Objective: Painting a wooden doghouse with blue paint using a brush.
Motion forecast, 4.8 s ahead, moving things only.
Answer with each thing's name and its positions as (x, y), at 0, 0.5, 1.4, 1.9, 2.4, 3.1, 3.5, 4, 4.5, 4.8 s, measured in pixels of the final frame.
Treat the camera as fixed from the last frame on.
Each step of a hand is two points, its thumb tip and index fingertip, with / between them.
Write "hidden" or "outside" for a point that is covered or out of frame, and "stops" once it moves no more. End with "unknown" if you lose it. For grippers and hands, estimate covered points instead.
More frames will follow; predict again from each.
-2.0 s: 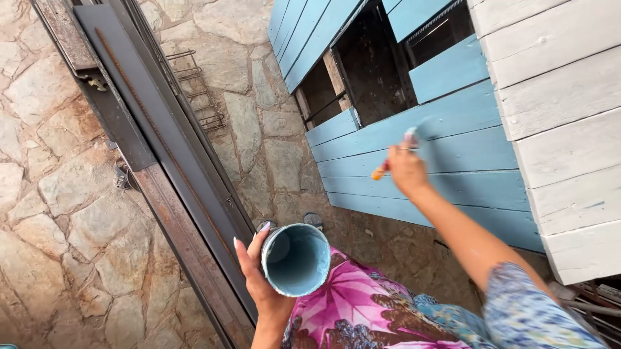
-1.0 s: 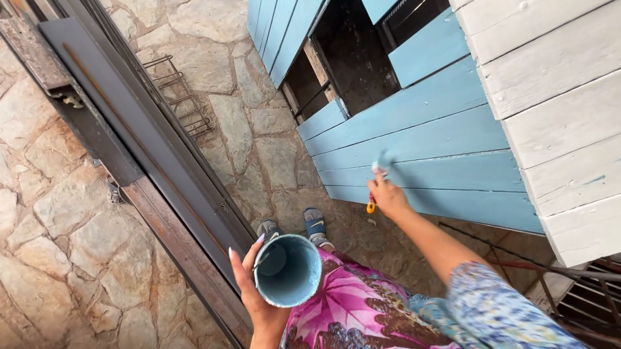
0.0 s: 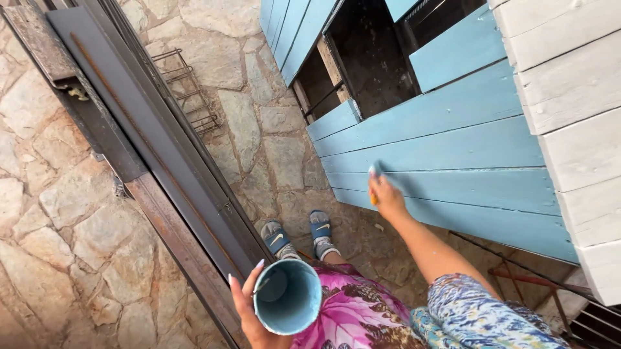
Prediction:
round cup of blue paint: (287, 297) (299, 280) (274, 262) (288, 278) (316, 291) outside outside outside outside outside
paintbrush with red and yellow handle: (374, 184) (435, 185) (451, 144) (437, 171) (451, 275) (463, 282) (516, 300) (555, 320) (538, 316) outside
left hand: (291, 295)/(230, 279) (311, 278)/(240, 260) (259, 263)/(218, 246) (301, 279)/(230, 256) (330, 294)/(262, 262) outside outside outside outside outside
right hand: (373, 175)/(372, 192) (432, 193)/(427, 190) (446, 153)/(447, 138) (434, 187)/(429, 169) (448, 293)/(445, 279) (470, 295)/(457, 284) (508, 309)/(510, 302) (537, 330)/(541, 337) (536, 321)/(529, 308) outside

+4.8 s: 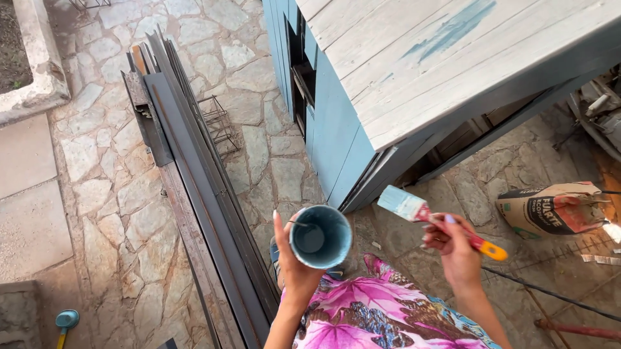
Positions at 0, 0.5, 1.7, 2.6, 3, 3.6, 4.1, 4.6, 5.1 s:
round cup of blue paint: (319, 238) (315, 210) (298, 162) (282, 176) (277, 180) (274, 182) (260, 188) (272, 214) (242, 247)
paintbrush with red and yellow handle: (440, 222) (391, 234) (346, 200) (378, 189) (380, 186) (385, 193) (370, 200) (384, 196) (360, 200)
left hand: (336, 248)/(272, 218) (319, 212)/(265, 178) (300, 167)/(265, 120) (291, 190)/(243, 150) (286, 194)/(235, 158) (283, 194)/(233, 159) (271, 198)/(215, 171) (279, 220)/(225, 205) (256, 250)/(191, 249)
right hand: (447, 221)/(437, 217) (390, 253)/(383, 231) (365, 194)/(349, 193) (374, 195)/(373, 191) (378, 192)/(378, 186) (381, 200)/(381, 192) (368, 210)/(366, 202) (382, 208)/(379, 199) (357, 208)/(358, 201)

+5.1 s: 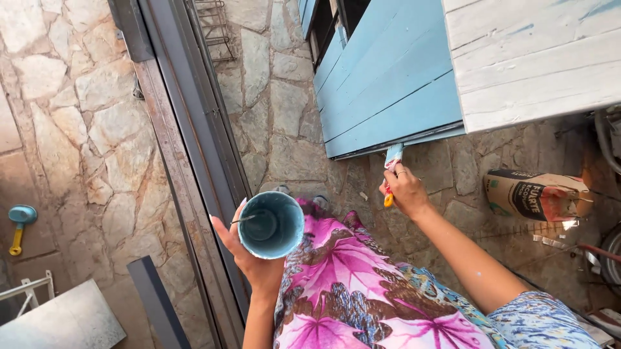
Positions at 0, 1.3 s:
round cup of blue paint: (271, 225) (283, 184)
paintbrush with red and yellow handle: (391, 174) (418, 212)
left hand: (284, 227)/(210, 222) (295, 197)/(235, 151)
right hand: (385, 182)/(388, 175) (404, 223)/(416, 222)

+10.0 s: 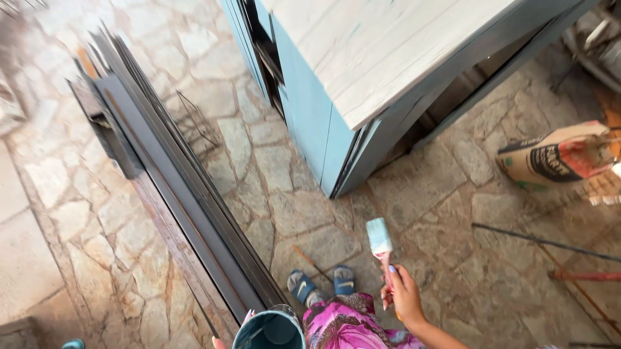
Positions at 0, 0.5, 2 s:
round cup of blue paint: hidden (299, 339) outside
paintbrush with red and yellow handle: (387, 267) (434, 270) outside
right hand: (391, 270)/(383, 272) (433, 273)/(430, 261) outside

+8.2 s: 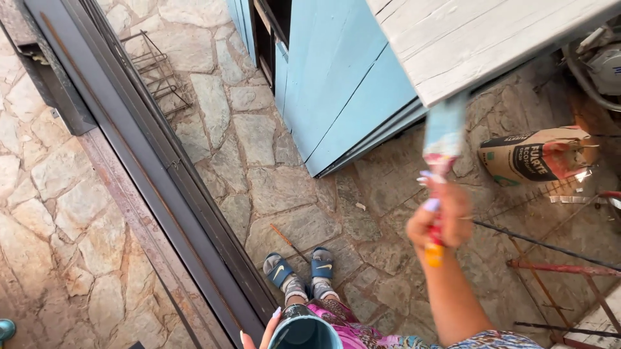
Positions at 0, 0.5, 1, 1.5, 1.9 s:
round cup of blue paint: hidden hidden (298, 320) (366, 348) outside
paintbrush with red and yellow handle: (439, 179) (366, 207) (409, 250) (576, 267) outside
right hand: (429, 200)/(433, 184) (364, 212)/(362, 204) (420, 243)/(404, 245) outside/(601, 263) outside

